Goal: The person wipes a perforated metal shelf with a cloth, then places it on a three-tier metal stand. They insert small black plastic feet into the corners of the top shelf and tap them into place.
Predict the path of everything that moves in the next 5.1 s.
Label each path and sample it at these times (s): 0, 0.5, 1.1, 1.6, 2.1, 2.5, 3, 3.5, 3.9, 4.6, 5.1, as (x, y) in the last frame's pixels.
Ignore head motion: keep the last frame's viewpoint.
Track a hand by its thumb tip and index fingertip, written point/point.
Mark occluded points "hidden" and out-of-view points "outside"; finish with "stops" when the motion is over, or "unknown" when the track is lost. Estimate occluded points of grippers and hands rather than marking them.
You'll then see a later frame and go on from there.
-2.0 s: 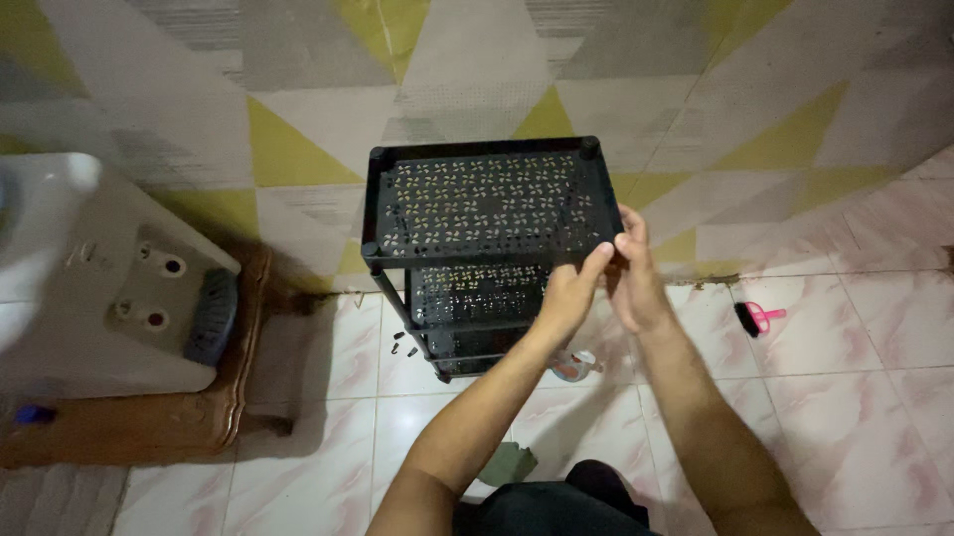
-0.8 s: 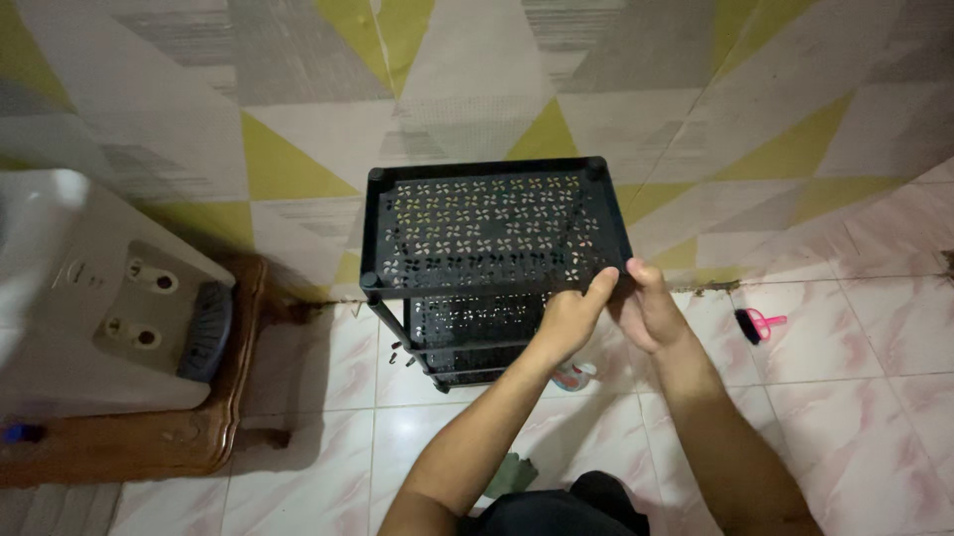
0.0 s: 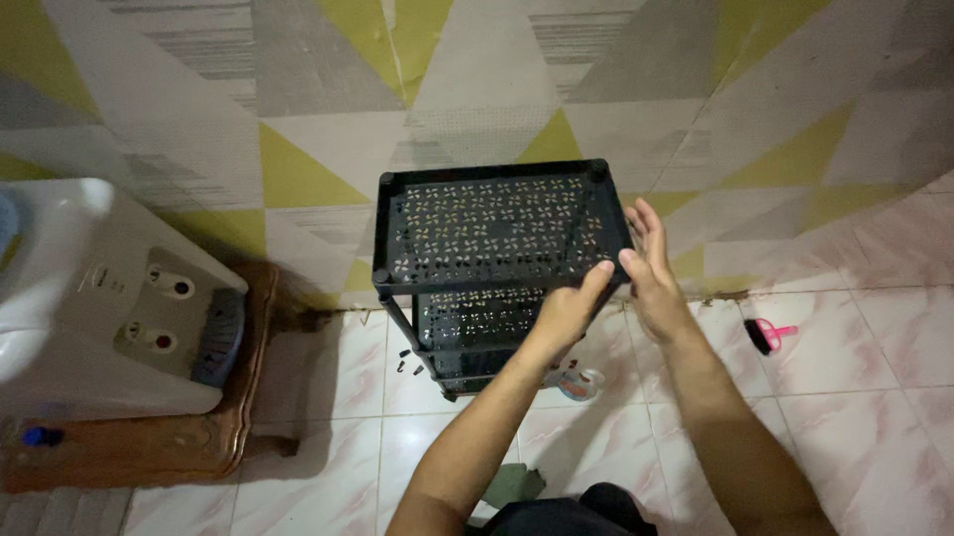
left hand: (601, 270)/(606, 269) (582, 273)/(584, 273) (575, 270)/(586, 271) (579, 268)/(587, 271) (585, 270)/(589, 277) (582, 263)/(587, 279) (602, 264)/(596, 258) (600, 263)/(603, 282) (589, 260)/(591, 256) (595, 267)/(599, 272) (588, 266)/(594, 282)
right hand: (618, 263)/(639, 209) (624, 234)/(655, 259) (688, 214)/(709, 251) (619, 234)/(646, 264) (713, 191)/(741, 238) (706, 223)/(698, 219) (634, 253)/(640, 209) (631, 247)/(642, 199) (715, 225)/(716, 169) (684, 249)/(706, 168) (713, 217)/(720, 196)

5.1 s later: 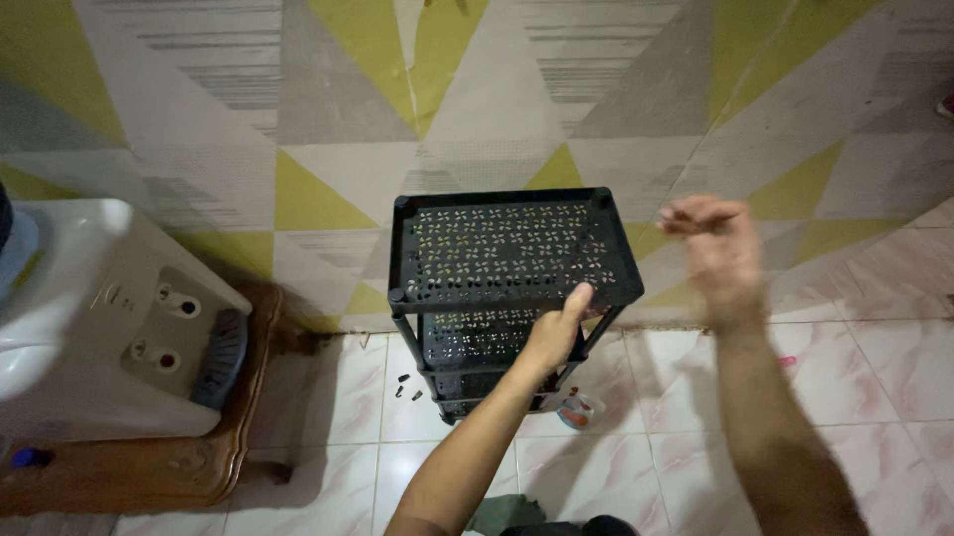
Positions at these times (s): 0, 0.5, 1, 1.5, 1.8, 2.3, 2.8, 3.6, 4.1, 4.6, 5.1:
black perforated shelf rack: (513, 249) (510, 245) (509, 247) (514, 230) (516, 234) (533, 225) (554, 223) (557, 226) (555, 229) (553, 224) (551, 221)
left hand: (587, 287)/(593, 303) (582, 287)/(588, 294) (582, 286)/(588, 290) (573, 295)/(578, 298) (390, 342)/(388, 334) (435, 289)/(442, 275) (432, 283)/(448, 262) (407, 255)/(459, 238) (443, 265)/(457, 242) (457, 262)/(457, 232) (457, 261)/(433, 230)
right hand: (707, 240)/(714, 221) (717, 224)/(750, 247) (644, 255)/(673, 277) (615, 298)/(650, 316) (484, 333)/(473, 321) (498, 263)/(474, 286) (506, 281)/(476, 284) (526, 254)/(482, 253) (505, 268)/(474, 258) (487, 268)/(470, 255) (504, 286)/(477, 292)

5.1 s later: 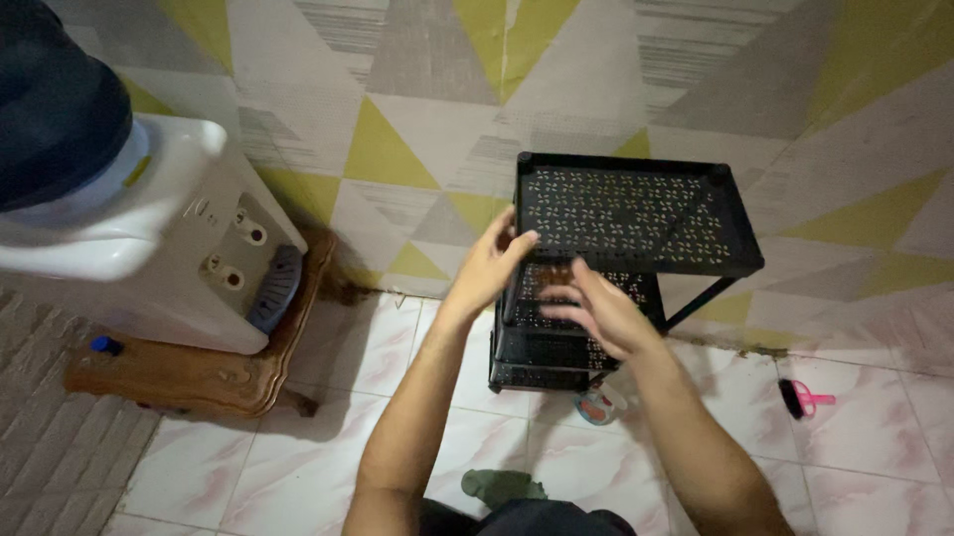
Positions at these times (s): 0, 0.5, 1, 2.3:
left hand: (534, 236)/(512, 205) (615, 199)/(570, 228) (573, 161)/(536, 191) (541, 245)/(525, 221)
right hand: (576, 266)/(545, 269) (660, 288)/(667, 251) (670, 292)/(674, 257) (548, 293)/(531, 286)

